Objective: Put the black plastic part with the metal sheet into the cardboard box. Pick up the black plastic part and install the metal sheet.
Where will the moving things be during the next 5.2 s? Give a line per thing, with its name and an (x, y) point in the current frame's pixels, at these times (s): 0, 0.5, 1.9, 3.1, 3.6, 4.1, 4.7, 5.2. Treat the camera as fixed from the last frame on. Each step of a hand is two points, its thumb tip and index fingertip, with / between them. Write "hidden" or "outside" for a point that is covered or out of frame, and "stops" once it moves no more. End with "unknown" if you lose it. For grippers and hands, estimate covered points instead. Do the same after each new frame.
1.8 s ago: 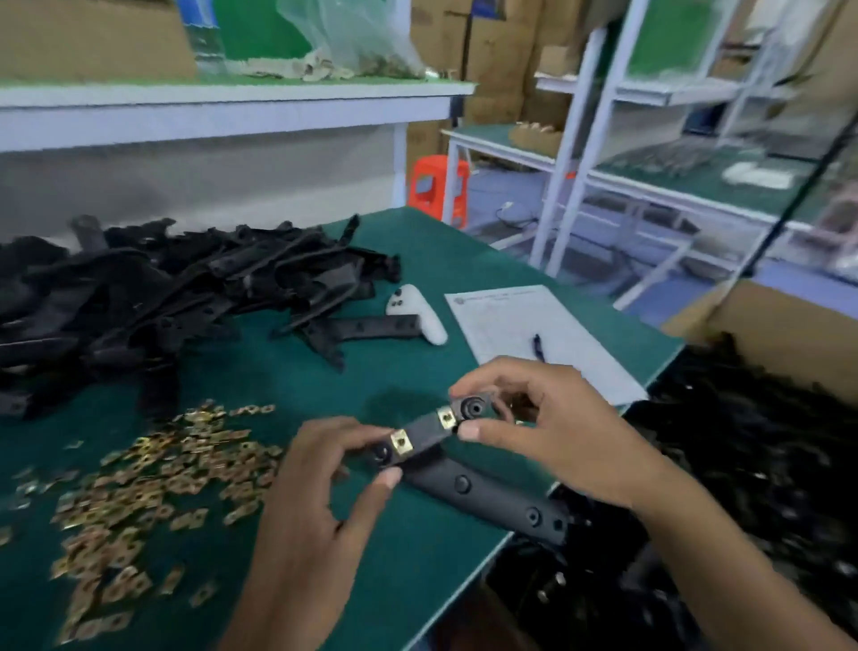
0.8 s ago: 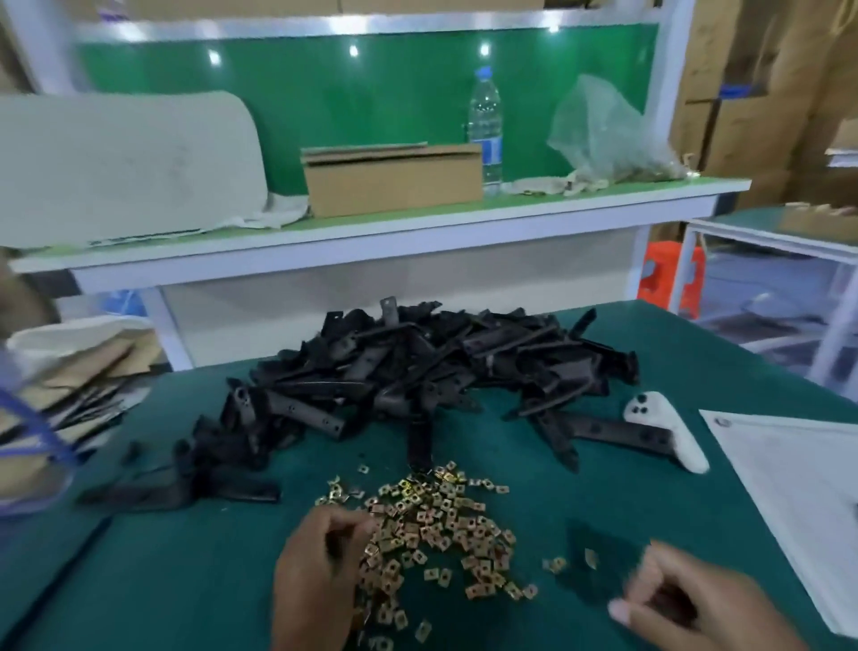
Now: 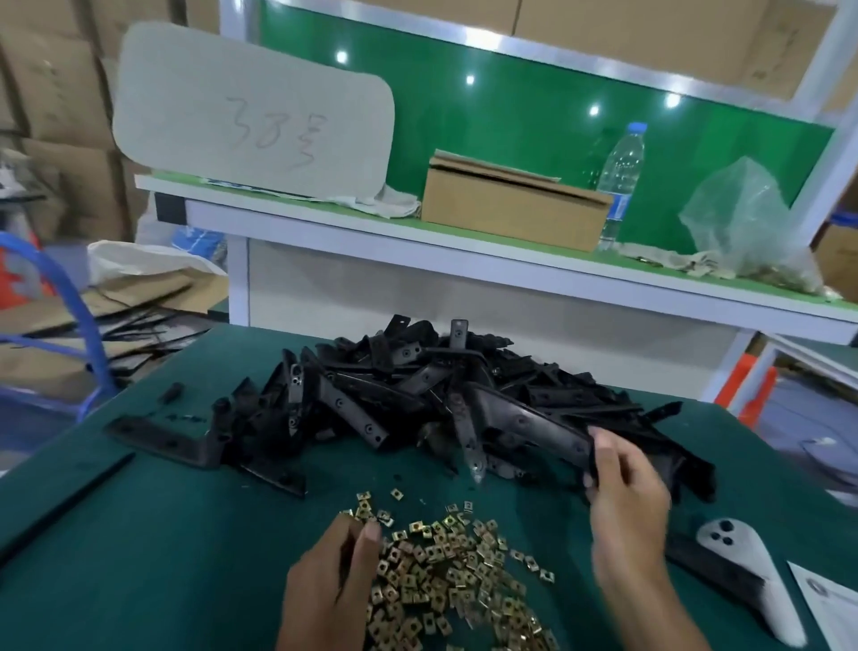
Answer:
black plastic bracket: (520, 420) (359, 566) (374, 616) (373, 615) (377, 620) outside outside outside
small brass metal clip: hidden hidden hidden hidden (484, 556) (484, 554) (467, 568) (468, 571)
left hand: (378, 513)/(378, 553) (334, 509)/(365, 488) (405, 538)/(396, 537) (404, 541)/(392, 534) (416, 549)/(399, 544) (451, 598)/(436, 557) (466, 615)/(451, 571) (460, 612)/(449, 577)
right hand: (605, 435)/(585, 427) (472, 600)/(450, 573) (441, 613)/(436, 586) (454, 617)/(448, 587) (493, 551)/(475, 557) (482, 555)/(473, 544) (477, 572)/(466, 559) (475, 574)/(466, 557)

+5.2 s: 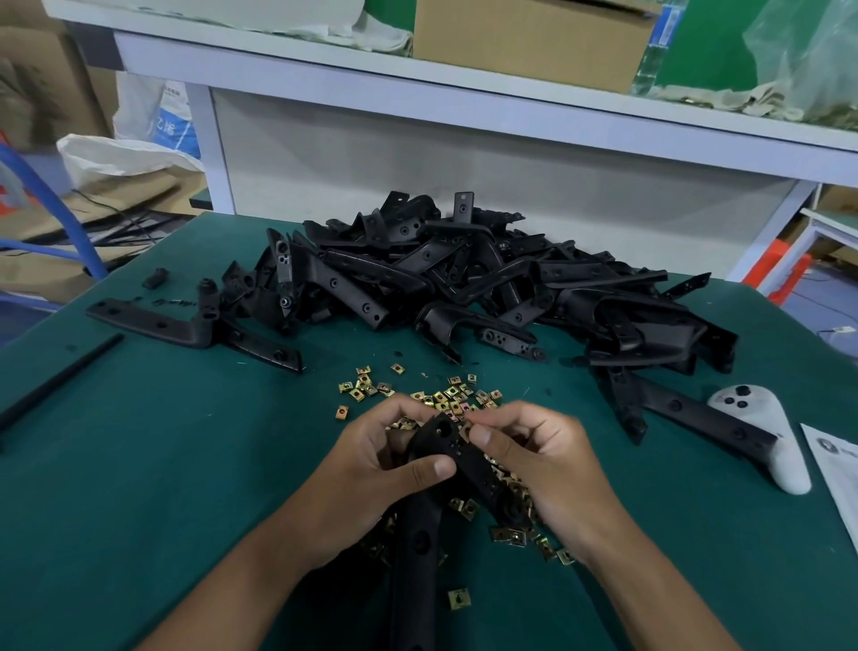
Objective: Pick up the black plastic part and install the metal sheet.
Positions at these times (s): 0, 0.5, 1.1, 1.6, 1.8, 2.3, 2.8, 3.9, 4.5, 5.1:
black plastic bracket: (420, 521) (398, 510) (405, 506) (388, 496) (384, 504) (379, 503) (382, 504) (385, 496) (436, 455) outside
small brass metal clip: (465, 425) (447, 419) (443, 420) (429, 408) (434, 423) (422, 416) (422, 411) (413, 401) (422, 403) (701, 553)
small brass metal clip: hidden hidden hidden (481, 413) (482, 415) (470, 438) (463, 440) (447, 434) (467, 417) (814, 586)
left hand: (456, 461)/(445, 431) (446, 440)/(433, 412) (441, 441)/(449, 413) (428, 414)/(425, 402) (443, 433)/(434, 402) (443, 474)/(439, 406) (446, 463)/(432, 417) (436, 442)/(423, 415) (431, 427)/(417, 397) (703, 588)/(694, 525)
right hand: (472, 427)/(463, 413) (473, 428)/(451, 404) (500, 439)/(478, 390) (483, 430)/(477, 389) (483, 425)/(471, 402) (474, 444)/(474, 427) (470, 444)/(463, 438) (463, 441)/(451, 420) (474, 424)/(472, 400) (821, 608)/(843, 563)

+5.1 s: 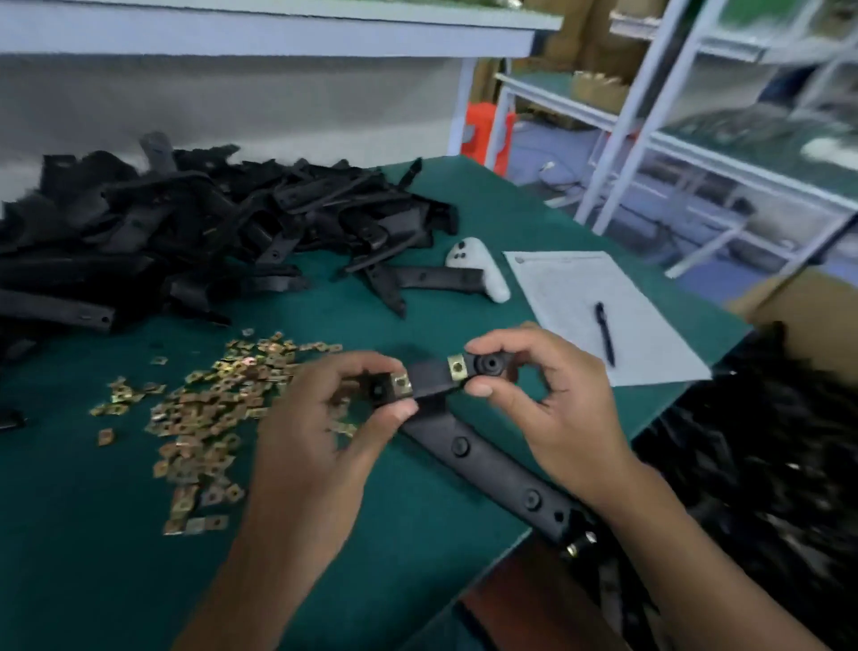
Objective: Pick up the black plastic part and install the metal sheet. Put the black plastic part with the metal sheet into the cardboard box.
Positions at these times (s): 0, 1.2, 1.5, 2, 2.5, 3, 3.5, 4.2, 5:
black plastic bracket: (214, 285) (213, 285) (145, 260) (199, 460) (238, 464) (243, 474) (250, 486) (254, 494) (252, 496)
small brass metal clip: hidden hidden hidden hidden hidden hidden (259, 374) (250, 396) (247, 404)
left hand: (402, 404)/(394, 368) (54, 410)/(125, 447) (47, 396)/(107, 412) (144, 401)/(146, 382) (198, 414)/(170, 390) (220, 418)/(194, 396) (230, 426)/(222, 397) (236, 433)/(229, 409) (240, 432)/(229, 407)
right hand: (466, 375)/(469, 345) (231, 287)/(220, 253) (208, 267)/(214, 256) (267, 419)/(255, 389) (277, 398)/(271, 380) (287, 387)/(295, 386) (268, 369)/(242, 366) (253, 389)/(249, 388) (251, 397)/(249, 398)

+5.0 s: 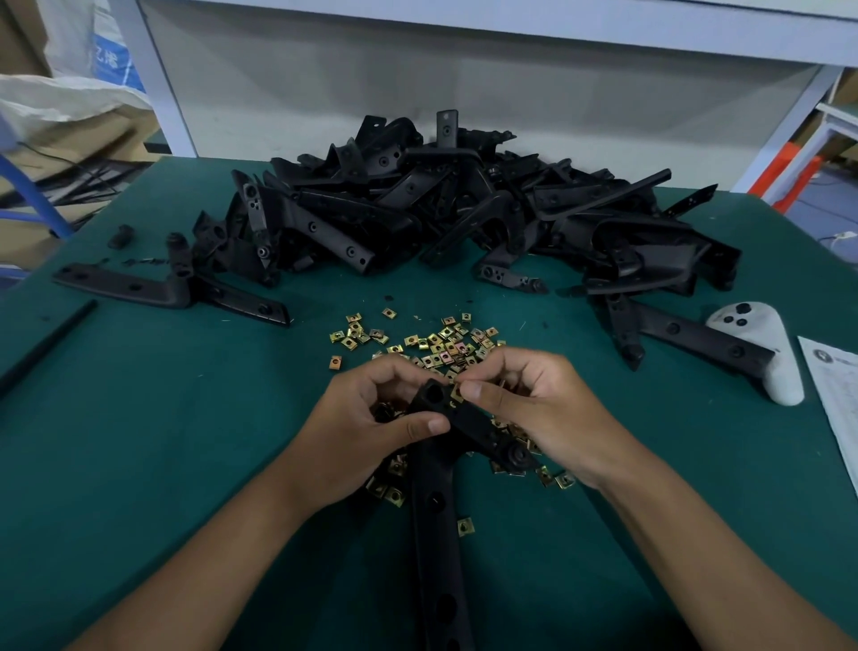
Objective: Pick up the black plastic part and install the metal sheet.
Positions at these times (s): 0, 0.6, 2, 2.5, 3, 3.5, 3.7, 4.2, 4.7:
black plastic bracket: (436, 494) (429, 483) (419, 484) (416, 486) (418, 482) (420, 477) (420, 470) (447, 460) (670, 538)
small brass metal clip: (457, 393) (441, 396) (415, 391) (417, 393) (414, 389) (407, 382) (401, 378) (410, 369) (617, 438)
small brass metal clip: hidden hidden (460, 392) (461, 403) (460, 394) (456, 385) (448, 388) (454, 372) (692, 463)
left hand: (445, 421)/(443, 390) (437, 409)/(430, 383) (449, 423)/(433, 384) (453, 424)/(433, 385) (448, 420)/(431, 384) (443, 410)/(428, 379) (439, 402)/(420, 376) (426, 384)/(420, 362) (633, 475)/(618, 420)
right hand: (464, 388)/(460, 388) (469, 374)/(440, 377) (466, 388)/(454, 383) (465, 397)/(453, 396) (466, 387)/(455, 390) (467, 377)/(449, 368) (450, 423)/(441, 374) (456, 391)/(456, 364) (695, 483)/(718, 446)

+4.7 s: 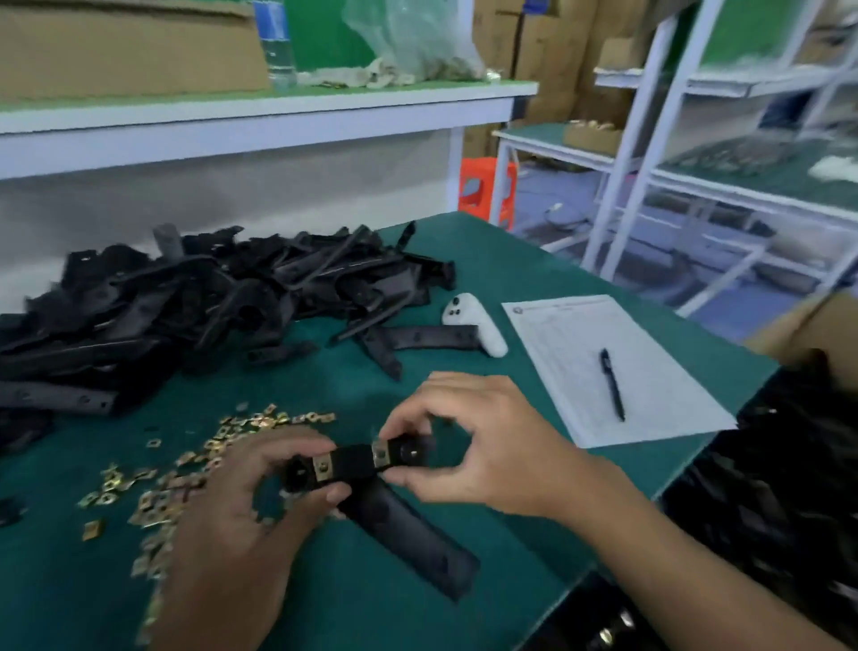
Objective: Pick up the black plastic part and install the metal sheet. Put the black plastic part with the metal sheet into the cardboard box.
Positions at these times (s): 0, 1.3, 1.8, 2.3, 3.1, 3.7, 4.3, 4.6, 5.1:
black plastic bracket: (416, 338) (421, 341) (306, 386) (115, 460) (168, 575) (186, 583) (223, 567) (228, 578) (230, 581)
small brass metal clip: hidden hidden hidden hidden hidden hidden (283, 400) (270, 416) (268, 422)
right hand: (391, 466)/(390, 434) (364, 366)/(386, 328) unknown

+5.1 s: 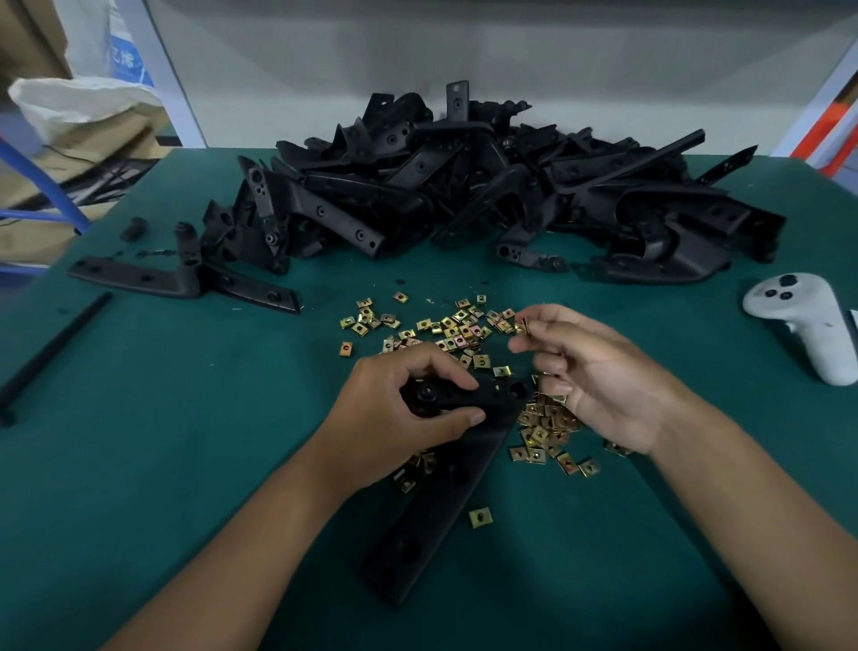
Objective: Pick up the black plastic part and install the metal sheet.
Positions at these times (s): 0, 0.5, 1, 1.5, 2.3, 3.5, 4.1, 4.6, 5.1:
black plastic bracket: (456, 470) (454, 467) (441, 460) (431, 457) (437, 449) (443, 461) (440, 462) (454, 466) (457, 465)
small brass metal clip: (520, 325) (498, 361) (500, 373) (492, 377) (499, 376) (514, 392) (514, 397) (532, 409) (537, 412)
small brass metal clip: hidden hidden hidden hidden (555, 326) (566, 307) (538, 331) (509, 353) (493, 375)
left hand: (478, 410)/(470, 385) (482, 408)/(466, 361) (481, 401)/(462, 360) (473, 391)/(453, 353) (479, 392)/(452, 349) (493, 404)/(463, 355) (496, 409)/(466, 361) (491, 407)/(486, 369) (501, 417)/(477, 369)
right hand: (523, 328)/(511, 321) (499, 361)/(494, 348) (496, 368)/(501, 372) (512, 342)/(489, 367) (555, 320)/(528, 324) (564, 309)/(556, 300) (545, 333)/(533, 310) (520, 356)/(508, 333) (501, 374)/(493, 354)

